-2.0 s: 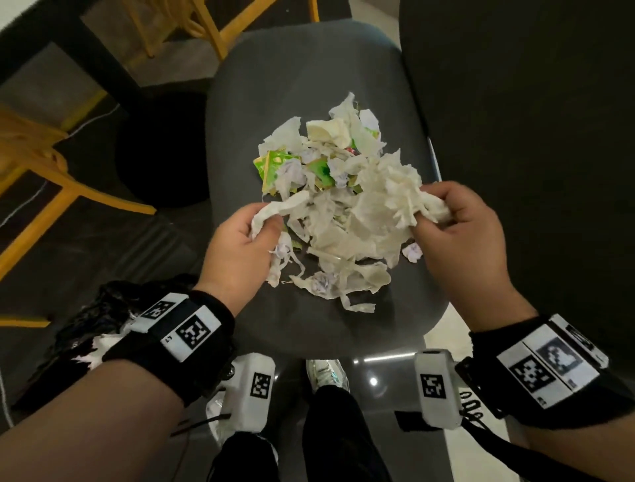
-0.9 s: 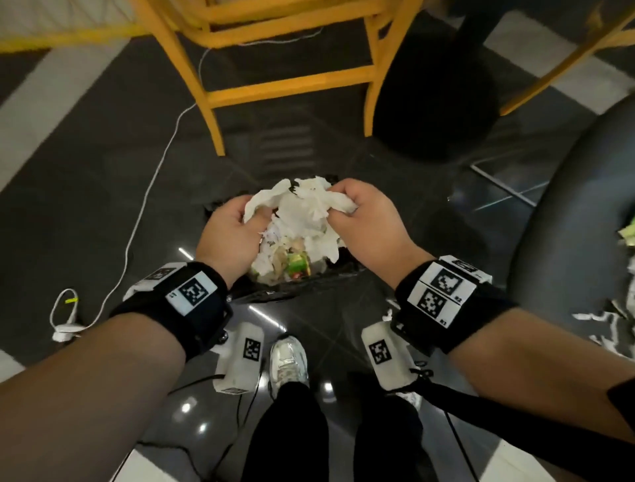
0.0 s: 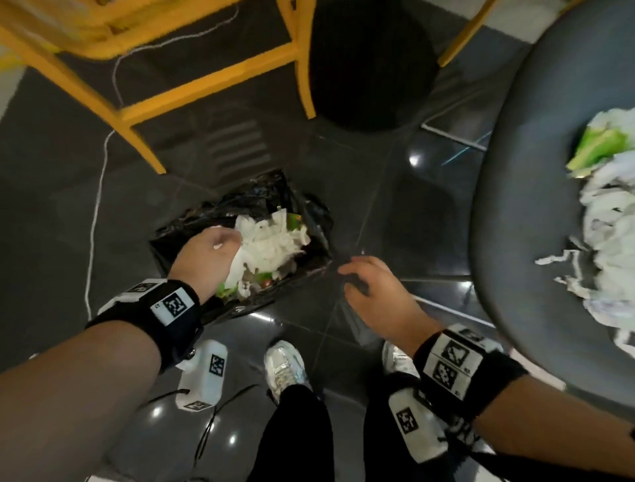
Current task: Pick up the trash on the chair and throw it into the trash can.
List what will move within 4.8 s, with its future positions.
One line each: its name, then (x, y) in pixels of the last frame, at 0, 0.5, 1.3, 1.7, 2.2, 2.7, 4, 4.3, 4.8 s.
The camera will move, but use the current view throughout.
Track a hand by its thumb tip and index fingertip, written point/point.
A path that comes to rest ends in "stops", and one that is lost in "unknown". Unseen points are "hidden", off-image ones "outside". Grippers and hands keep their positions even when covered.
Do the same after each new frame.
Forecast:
white tissue and paper wad: hidden outside outside outside outside outside (187, 269) hidden hidden
torn white tissue: hidden hidden hidden outside outside outside (254, 251) hidden hidden
left hand: (239, 230)/(243, 235) (583, 239)/(575, 237) (628, 316)/outside outside outside outside (210, 271)/(193, 259) (209, 273)/(204, 264) (490, 193)/(488, 201)
right hand: (346, 285)/(335, 271) outside (623, 344)/outside outside outside outside (262, 234)/(276, 214) (359, 253)/(360, 242) outside

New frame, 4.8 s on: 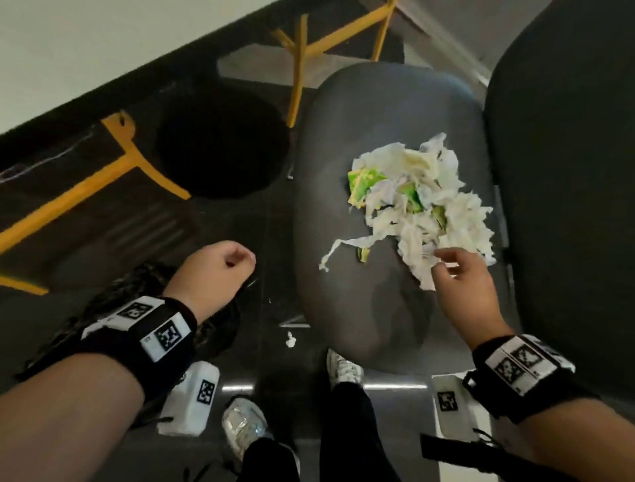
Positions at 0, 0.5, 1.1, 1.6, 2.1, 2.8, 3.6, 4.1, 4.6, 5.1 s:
white tissue with green wrapper: hidden hidden (414, 212) (457, 208) (423, 210) (134, 269) (56, 373) hidden hidden hidden
small crumpled white tissue: hidden (461, 214) (521, 210) (531, 203) (488, 196) (183, 251) (119, 337) hidden hidden hidden
bunch of long white tissue strips: hidden hidden hidden hidden hidden hidden hidden (447, 268) (447, 268) (462, 274)
left hand: (254, 255)/(258, 260) (411, 235)/(403, 223) (415, 225)/(411, 197) (445, 210)/(449, 194) (419, 203)/(424, 194) (121, 266)/(125, 260) (57, 376)/(49, 371) (195, 268)/(202, 266) (420, 260)/(419, 252) (446, 289)/(456, 265)
right hand: (439, 263)/(434, 252) (453, 238)/(478, 192) (513, 217)/(516, 217) (531, 211)/(523, 200) (492, 205)/(470, 209) (194, 249)/(175, 239) (121, 344)/(117, 315) (298, 307)/(283, 306) (505, 281)/(510, 256) (486, 246)/(492, 223)

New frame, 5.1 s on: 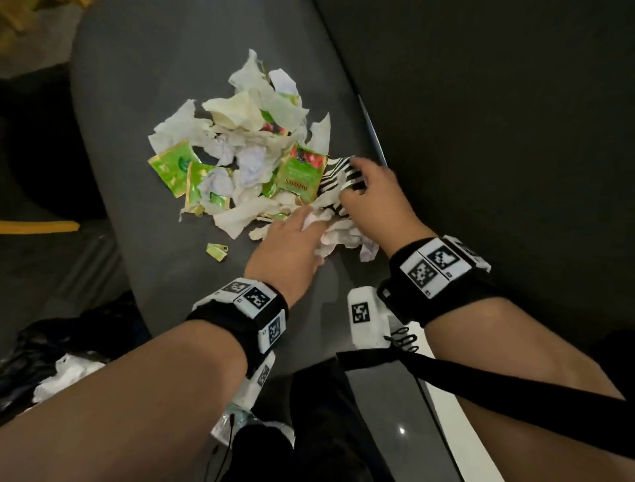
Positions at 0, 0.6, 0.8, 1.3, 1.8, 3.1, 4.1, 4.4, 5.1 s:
black-and-white striped paper cup: (340, 180) (349, 173) (355, 163) (302, 166) (305, 183) (222, 184) (71, 373) (64, 391) (64, 391)
bunch of long white tissue strips: (332, 231) (317, 221) (272, 203) (129, 163) (236, 244) (145, 266) outside outside hidden
left hand: (317, 257)/(326, 222) (275, 229)/(283, 209) (243, 220)/(242, 201) (110, 177)/(92, 148) (235, 282)/(213, 246) (142, 267)/(147, 265) outside outside (138, 318)/(140, 299)
right hand: (342, 189)/(350, 153) (331, 195)/(352, 151) (335, 188)/(360, 144) (280, 200)/(306, 134) (284, 219)/(303, 156) (162, 247)/(161, 174) outside (20, 466)/(51, 418) (297, 298)/(300, 268)

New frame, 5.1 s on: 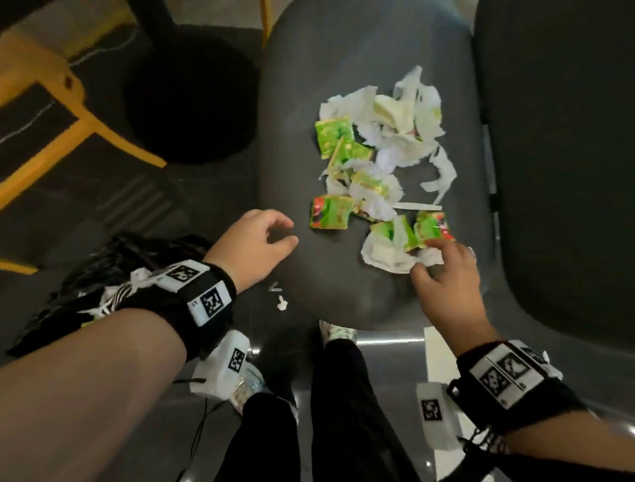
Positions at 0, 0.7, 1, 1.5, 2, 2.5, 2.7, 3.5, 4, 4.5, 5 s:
bunch of green tea wrappers and tissue: (389, 248) (394, 242) (402, 254) (379, 225) (368, 232) (370, 226) (369, 214) (47, 283) (8, 366) (44, 353) (68, 354)
green tea wrapper with paper strip: (432, 228) (419, 231) (424, 234) (434, 183) (416, 191) (422, 210) (460, 194) (147, 234) (124, 295) (119, 308) (143, 321)
left hand: (296, 238)/(294, 226) (401, 263)/(389, 226) (381, 247)/(381, 238) (362, 221)/(368, 209) (348, 229)/(359, 220) (354, 221)/(362, 216) (352, 209)/(365, 201) (28, 301)/(34, 294) (1, 383)/(6, 383) (18, 351)/(28, 354) (4, 348)/(27, 346)
right hand: (418, 265)/(425, 243) (413, 246)/(423, 221) (436, 243)/(433, 231) (457, 182)/(446, 156) (405, 201)/(428, 163) (433, 217)/(430, 208) (465, 201)/(466, 195) (134, 251)/(135, 242) (109, 311)/(112, 304) (82, 326)/(84, 288) (89, 292)/(99, 291)

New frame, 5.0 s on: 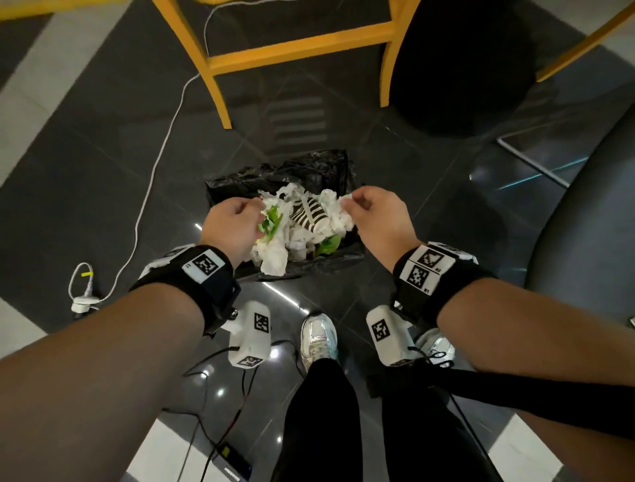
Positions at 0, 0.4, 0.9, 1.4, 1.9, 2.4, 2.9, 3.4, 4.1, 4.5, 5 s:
green tea wrappers with crumpled paper: hidden hidden outside outside outside outside outside outside outside outside (295, 190)
crumpled white paper scraps: hidden hidden hidden outside outside outside outside outside outside outside (390, 204)
left hand: (257, 197)/(266, 206) (272, 200)/(281, 212) (625, 271)/(611, 269) outside outside outside outside outside outside outside (296, 200)/(306, 185)
right hand: (346, 197)/(347, 200) (367, 239)/(366, 216) outside outside outside outside outside outside outside outside (404, 204)/(392, 191)

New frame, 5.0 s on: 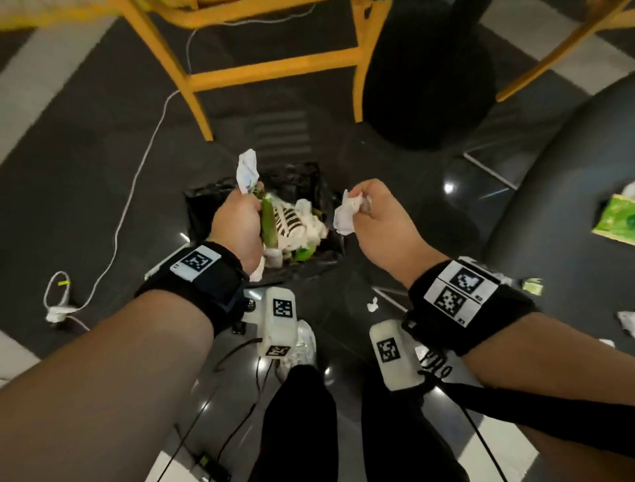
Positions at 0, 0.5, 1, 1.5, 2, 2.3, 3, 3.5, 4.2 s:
green tea wrappers with crumpled paper: (258, 199) (247, 225) hidden hidden hidden hidden hidden hidden hidden
crumpled white paper scraps: (347, 212) (301, 227) hidden hidden hidden hidden hidden hidden hidden
ragged white tissue piece: outside outside outside outside outside outside outside outside (271, 201)
green and red tea wrapper: outside outside outside outside outside outside outside outside (341, 202)
small green tea tag: (533, 286) (533, 286) (533, 286) (542, 285) (533, 278) (552, 264) (606, 223) outside hidden
small white tissue scrap: (593, 349) (593, 349) (593, 349) (579, 349) outside outside outside outside (344, 197)
left hand: (263, 208)/(272, 195) (252, 231)/(233, 208) (327, 207)/(333, 206) (567, 310)/(562, 279) (560, 284)/(554, 269) (609, 248)/(605, 249) outside outside (260, 196)/(262, 188)
right hand: (360, 212)/(349, 200) (292, 227)/(313, 196) (400, 291)/(388, 281) (577, 363)/(577, 338) outside outside outside outside (354, 192)/(345, 189)

